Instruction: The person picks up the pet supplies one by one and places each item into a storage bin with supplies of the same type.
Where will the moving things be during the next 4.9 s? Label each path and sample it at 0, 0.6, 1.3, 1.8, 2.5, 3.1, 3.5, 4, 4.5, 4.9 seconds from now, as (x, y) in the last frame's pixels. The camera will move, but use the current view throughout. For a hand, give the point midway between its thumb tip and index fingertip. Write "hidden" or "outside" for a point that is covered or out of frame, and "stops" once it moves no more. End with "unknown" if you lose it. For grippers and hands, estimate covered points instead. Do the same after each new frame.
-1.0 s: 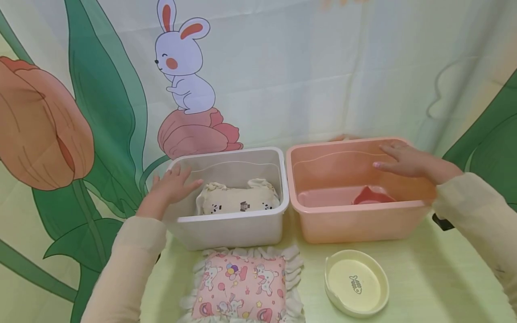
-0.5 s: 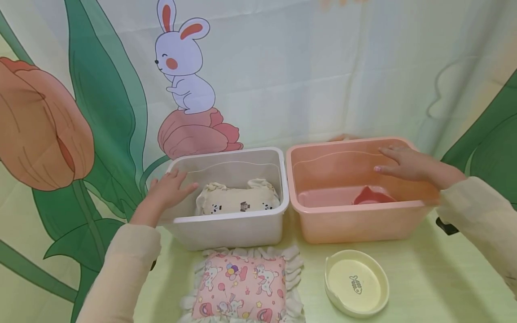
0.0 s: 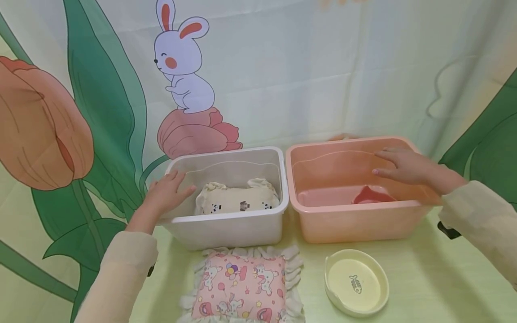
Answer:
right hand: (354, 163) (352, 168) (352, 175) (352, 177) (350, 181) (347, 188) (345, 191) (344, 195) (340, 202) (338, 205)

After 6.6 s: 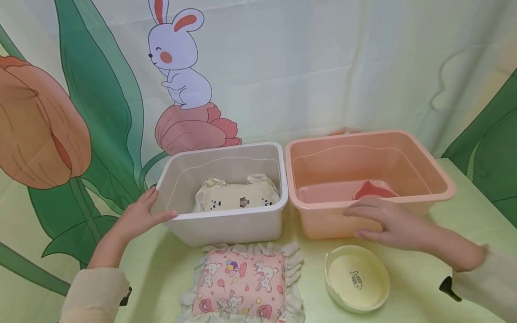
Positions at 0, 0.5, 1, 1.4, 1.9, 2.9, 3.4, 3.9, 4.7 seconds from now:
right hand: (332, 218) (335, 222) (335, 226) (338, 228) (341, 232) (342, 235) (343, 237) (343, 239) (344, 243)

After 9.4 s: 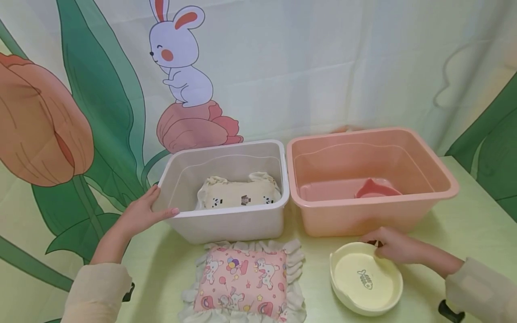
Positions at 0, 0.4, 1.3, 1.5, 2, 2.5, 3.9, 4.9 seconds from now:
pale yellow pet bowl with fish print: (366, 278) (369, 277) (368, 272) (369, 271) (369, 267) (370, 261) (372, 253) (372, 242)
right hand: (349, 241) (350, 239) (348, 233) (347, 232) (344, 227) (344, 221) (343, 210) (343, 203)

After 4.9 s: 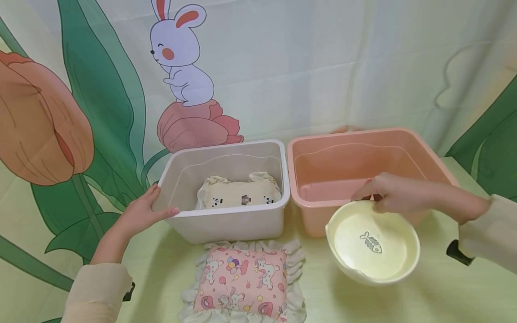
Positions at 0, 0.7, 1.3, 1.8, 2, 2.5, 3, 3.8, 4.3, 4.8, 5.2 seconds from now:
pale yellow pet bowl with fish print: (373, 242) (371, 236) (371, 229) (372, 224) (371, 220) (368, 216) (368, 213) (366, 207) (364, 202) (363, 198) (362, 192)
right hand: (343, 203) (341, 198) (342, 191) (344, 189) (345, 186) (345, 183) (346, 180) (345, 176) (344, 172) (345, 169) (344, 164)

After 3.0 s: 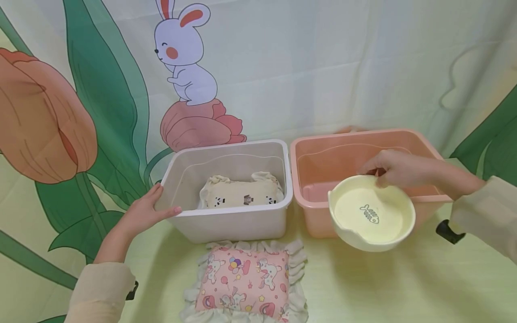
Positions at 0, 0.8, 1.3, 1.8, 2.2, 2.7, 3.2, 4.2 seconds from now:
pale yellow pet bowl with fish print: (372, 214) (370, 208) (367, 203) (367, 198) (365, 193) (363, 188) (358, 185) (351, 177)
right hand: (350, 180) (349, 176) (348, 172) (348, 170) (347, 164) (344, 160) (342, 158) (339, 153)

